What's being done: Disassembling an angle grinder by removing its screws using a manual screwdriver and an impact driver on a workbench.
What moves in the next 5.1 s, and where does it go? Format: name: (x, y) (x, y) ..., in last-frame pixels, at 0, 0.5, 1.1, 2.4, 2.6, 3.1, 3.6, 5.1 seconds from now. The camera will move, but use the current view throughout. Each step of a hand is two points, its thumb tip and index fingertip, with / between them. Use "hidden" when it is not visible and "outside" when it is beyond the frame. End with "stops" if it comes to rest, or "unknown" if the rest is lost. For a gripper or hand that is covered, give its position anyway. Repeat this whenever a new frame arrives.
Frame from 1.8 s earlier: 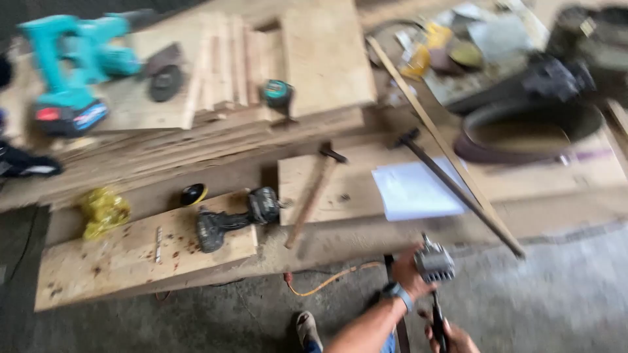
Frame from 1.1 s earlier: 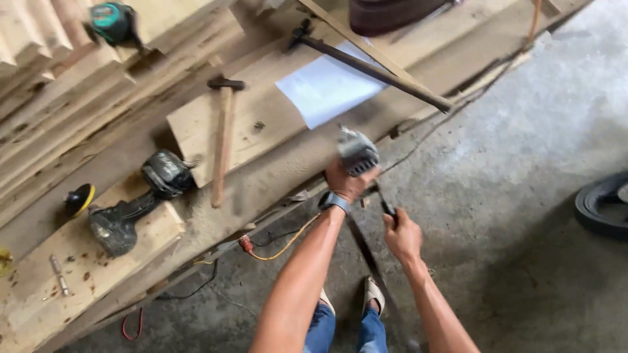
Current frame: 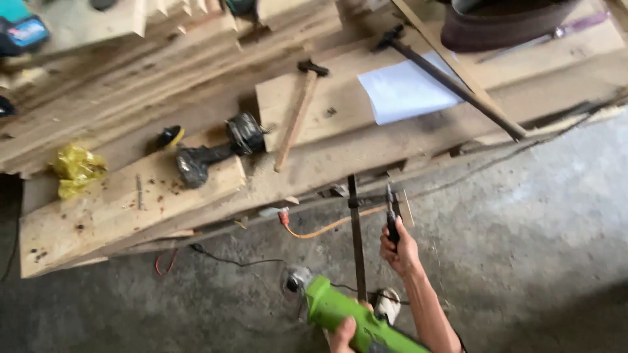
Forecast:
green angle grinder: (351, 318) (327, 342) outside outside outside outside outside hidden
long metal F-clamp: (357, 235) (378, 280) (403, 340) (328, 86) (339, 107) (326, 88) stops
left hand: (349, 321)/(352, 304) outside/(344, 329) outside outside outside outside (292, 3)/outside (91, 207)/(96, 209)
right hand: (397, 217)/(386, 234) (384, 288)/(369, 308) (390, 324)/(361, 340) (350, 62)/(352, 60) (363, 99)/(386, 93) (337, 136)/(338, 100) outside (259, 77)/(254, 55)

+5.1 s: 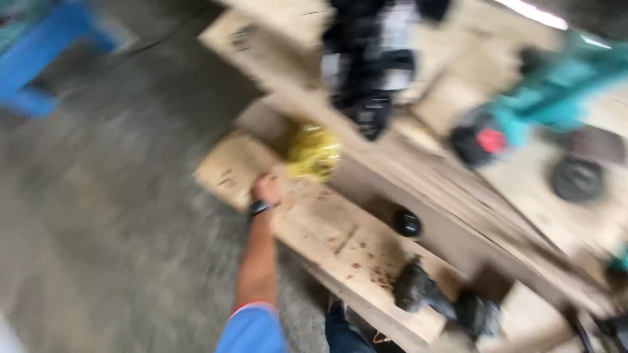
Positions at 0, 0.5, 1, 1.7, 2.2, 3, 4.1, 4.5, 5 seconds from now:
left hand: (273, 172)/(272, 176) (319, 217)/(313, 218) (537, 345)/(545, 338) outside outside outside outside outside outside
right hand: (521, 283)/(540, 266) outside outside outside outside outside outside outside outside

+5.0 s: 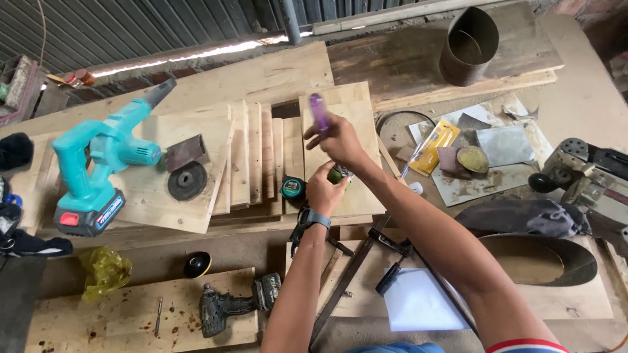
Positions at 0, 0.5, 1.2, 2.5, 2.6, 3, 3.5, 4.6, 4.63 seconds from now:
purple-handled screwdriver: (324, 129) (336, 119) (341, 120) (333, 123) (326, 124) (328, 135) (315, 142) stops
left hand: (347, 179)/(334, 163) (349, 180)/(334, 165) (348, 176)/(333, 165) (348, 177)/(333, 164) (348, 177)/(333, 164) (350, 178)/(335, 165) (345, 176)/(322, 153) (346, 160)/(323, 132) (349, 158)/(325, 130)
right hand: (324, 148)/(313, 130) (321, 103)/(324, 104) (333, 113)/(344, 98) (323, 120)/(325, 90) (317, 129)/(311, 97) (317, 124)/(333, 106) (292, 140)/(309, 111) (274, 129)/(269, 100) (274, 128)/(268, 102)

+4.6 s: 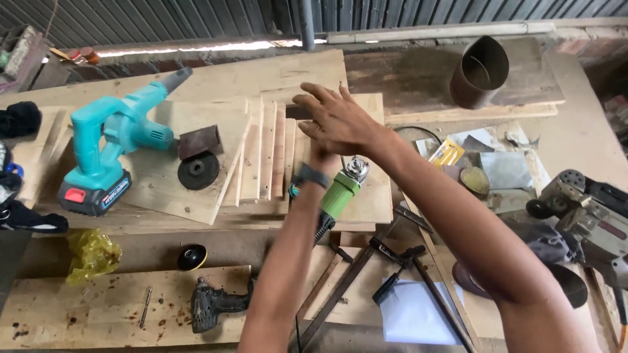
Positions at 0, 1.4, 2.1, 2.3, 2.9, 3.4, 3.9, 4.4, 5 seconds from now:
purple-handled screwdriver: (339, 145) (343, 139) (347, 134) (340, 141) (337, 138) (337, 136) (341, 134) (348, 136) (340, 138)
left hand: (363, 164)/(342, 134) (358, 197)/(337, 172) (361, 195)/(336, 168) (366, 159)/(325, 132) (360, 191)/(336, 162) (357, 195)/(339, 175) stops
right hand: (300, 126)/(295, 100) (324, 133)/(343, 113) (349, 132)/(330, 106) (321, 131)/(338, 112) (317, 130)/(325, 113) (332, 125)/(322, 113) (332, 133)/(335, 111) (335, 125)/(359, 117) (334, 130)/(345, 115)

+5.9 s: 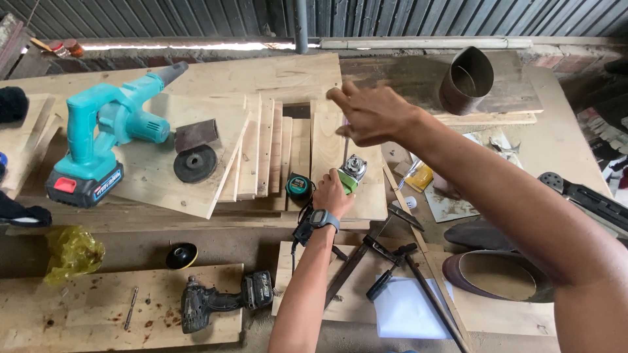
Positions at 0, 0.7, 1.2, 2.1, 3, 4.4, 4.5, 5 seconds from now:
purple-handled screwdriver: (347, 130) (346, 133) (363, 140) (377, 147) (379, 127) (364, 271) (366, 244) (366, 244)
long metal driver bit: (130, 308) (130, 308) (130, 308) (130, 308) (130, 308) (116, 310) (102, 308) (117, 350)
left hand: (352, 193)/(335, 173) (354, 192)/(335, 173) (353, 193)/(335, 173) (350, 192)/(335, 174) (352, 192)/(335, 167) (131, 312)/(129, 311) (123, 312)/(119, 312) (136, 341)/(127, 336)
right hand: (337, 131)/(337, 96) (348, 137)/(337, 110) (373, 137)/(378, 131) (366, 146)/(377, 137) (385, 139)/(394, 130) (294, 329)/(291, 289) (267, 325)/(252, 295) (215, 315)/(195, 280)

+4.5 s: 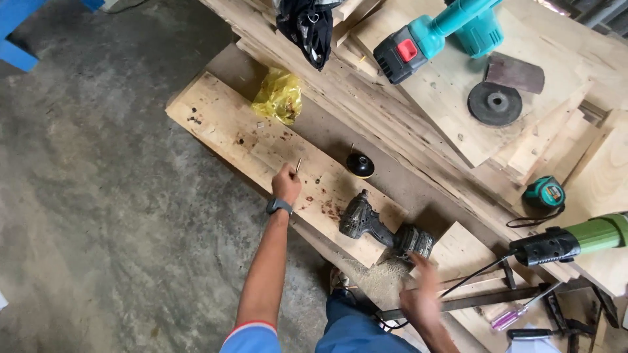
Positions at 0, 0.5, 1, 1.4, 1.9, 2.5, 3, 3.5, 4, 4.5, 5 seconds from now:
black impact driver: (384, 231) (388, 235) outside outside outside outside outside outside outside outside outside
long metal driver bit: (297, 167) (309, 213) (558, 319) outside outside outside outside outside outside outside outside
left hand: (297, 178)/(295, 175) (311, 213)/(304, 204) (514, 289)/(502, 260) outside outside outside outside outside outside outside outside
right hand: (406, 284)/(417, 252) (374, 242)/(378, 201) outside/(553, 309) outside outside outside outside outside outside outside outside

